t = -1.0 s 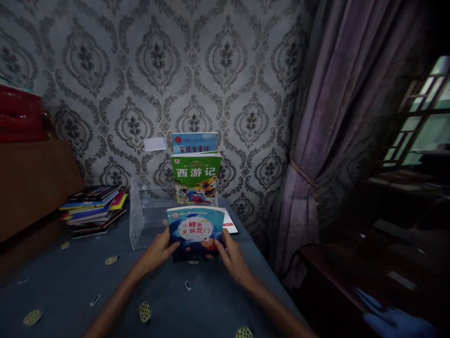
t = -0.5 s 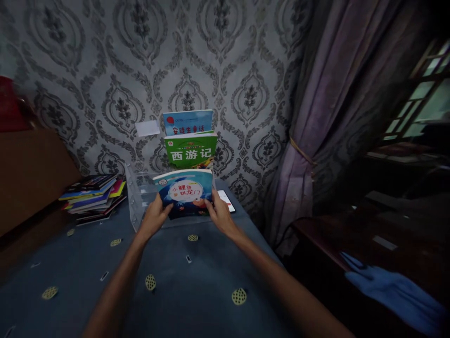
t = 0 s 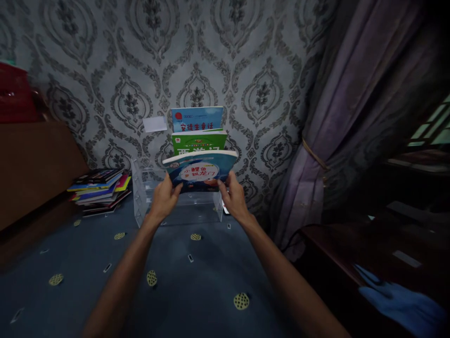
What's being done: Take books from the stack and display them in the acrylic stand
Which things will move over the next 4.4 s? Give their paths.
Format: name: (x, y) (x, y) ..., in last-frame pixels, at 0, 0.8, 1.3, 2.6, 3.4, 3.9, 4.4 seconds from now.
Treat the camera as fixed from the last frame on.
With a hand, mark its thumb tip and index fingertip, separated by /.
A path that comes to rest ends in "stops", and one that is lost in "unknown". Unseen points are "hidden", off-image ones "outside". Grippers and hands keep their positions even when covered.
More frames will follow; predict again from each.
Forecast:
teal picture book with an orange carp: (200, 173) (204, 151) (203, 149) (201, 146) (201, 152) (201, 157) (199, 157)
left hand: (180, 183)/(177, 174) (181, 163)/(177, 148) (182, 161)/(176, 144) (183, 157)/(177, 144) (180, 160)/(179, 148) (180, 163)/(178, 151) (179, 164)/(177, 152)
right hand: (219, 179)/(219, 179) (217, 159)/(217, 154) (218, 157)/(217, 151) (220, 163)/(221, 148) (219, 168)/(217, 157) (217, 167)/(216, 159) (215, 168)/(218, 156)

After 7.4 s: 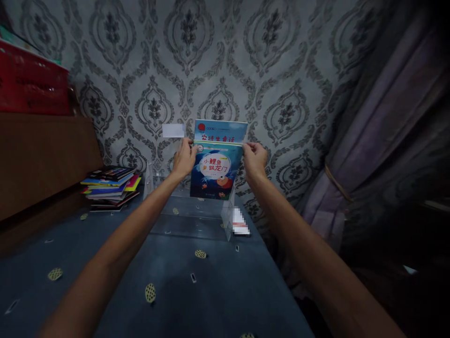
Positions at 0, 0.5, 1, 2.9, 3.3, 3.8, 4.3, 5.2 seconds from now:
left hand: (195, 146)/(195, 143) (197, 145)/(198, 138) (192, 155)/(193, 158) (197, 147)/(198, 147) (197, 147)/(198, 147) (175, 184)/(178, 179) (161, 244)/(165, 244) (151, 238)/(155, 237)

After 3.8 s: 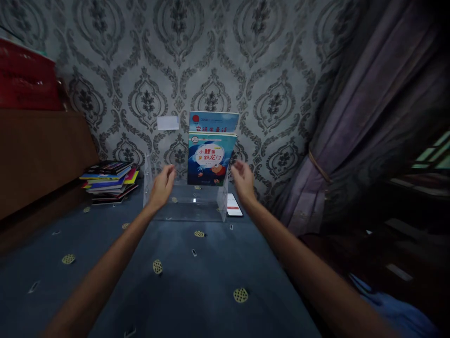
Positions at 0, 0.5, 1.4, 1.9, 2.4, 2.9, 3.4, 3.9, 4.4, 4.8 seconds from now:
black book with colorful pictures: (108, 168) (108, 168) (108, 168) (108, 168) (110, 168) (107, 170) (108, 172) (105, 177) (105, 201) (109, 227)
left hand: (174, 172)/(177, 168) (164, 227)/(168, 227) (155, 223)/(159, 222) (126, 183)/(129, 183) (128, 172)/(118, 172) (120, 178)/(114, 174) (108, 185)/(109, 174) (106, 189)/(110, 177) (98, 218)/(110, 201) (97, 248)/(112, 227)
right hand: (230, 167)/(232, 160) (201, 235)/(200, 226) (199, 243)/(193, 241) (203, 243)/(197, 247) unknown

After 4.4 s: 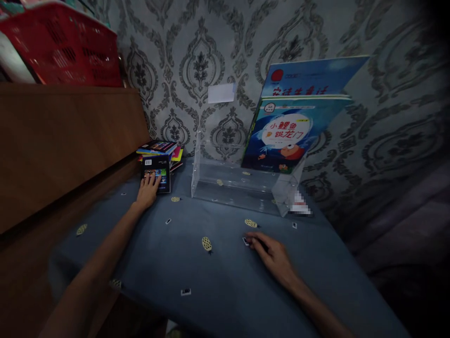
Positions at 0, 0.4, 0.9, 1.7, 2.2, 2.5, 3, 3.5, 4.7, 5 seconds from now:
black book with colorful pictures: (155, 176) (160, 199) (158, 202) (171, 232) (172, 236) (198, 245) (244, 251) (241, 247) (226, 245) (227, 247)
left hand: (152, 189)/(160, 176) (152, 215)/(163, 199) (166, 187)/(166, 183) (184, 212)/(183, 202) (182, 220)/(187, 210) (205, 226)/(210, 216) (245, 231)/(248, 220) (238, 226)/(240, 219) (266, 252)/(251, 223) (265, 250)/(256, 228)
right hand: (251, 238)/(243, 235) (250, 239)/(242, 237) (252, 240)/(242, 237) (252, 240)/(242, 237) (251, 230)/(250, 216) (273, 231)/(274, 219) (281, 231)/(269, 223) (271, 236)/(260, 221) (275, 226)/(264, 220) (278, 226)/(266, 222)

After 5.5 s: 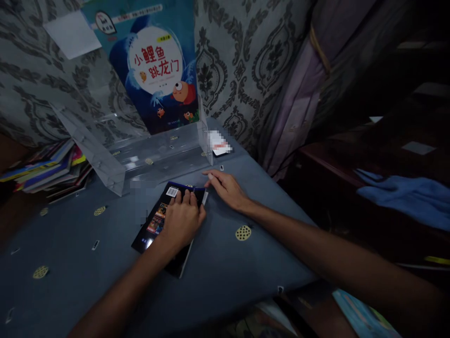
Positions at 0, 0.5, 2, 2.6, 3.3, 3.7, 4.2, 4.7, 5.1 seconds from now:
black book with colorful pictures: (172, 225) (171, 225) (173, 216) (171, 217) (168, 221) (168, 221) (168, 216) stops
left hand: (200, 204)/(193, 195) (200, 205)/(194, 194) (185, 198)/(188, 186) (199, 253)/(198, 223) (196, 245)/(195, 233) (194, 239)/(194, 232) (196, 243)/(195, 234) (186, 215)/(191, 201) (185, 192)/(187, 181)
right hand: (208, 175)/(199, 174) (207, 175)/(198, 175) (199, 190)/(189, 186) (190, 197)/(183, 185) (197, 221)/(184, 221) (197, 222)/(183, 225) (195, 234)/(188, 237) (194, 240)/(188, 243) (191, 242)/(189, 240)

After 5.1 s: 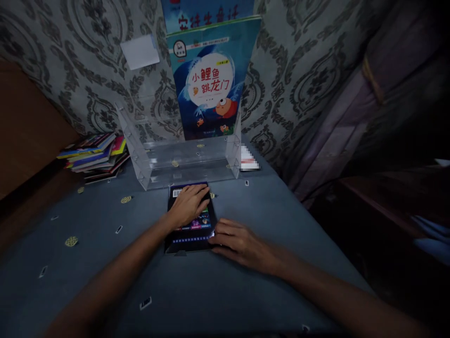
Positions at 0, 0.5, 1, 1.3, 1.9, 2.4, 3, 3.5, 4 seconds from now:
left hand: (208, 199)/(210, 188) (193, 198)/(197, 187) (179, 198)/(184, 189) (179, 198)/(184, 189) (177, 197)/(185, 190) (177, 197)/(183, 189) (183, 193)/(188, 189) (193, 191)/(197, 188) (196, 196)/(203, 188)
right hand: (212, 250)/(208, 247) (211, 247)/(208, 244) (197, 211)/(191, 201) (195, 200)/(193, 188) (171, 241)/(163, 231) (178, 224)/(169, 219) (193, 199)/(192, 187) (200, 195)/(198, 187) (204, 196)/(199, 189)

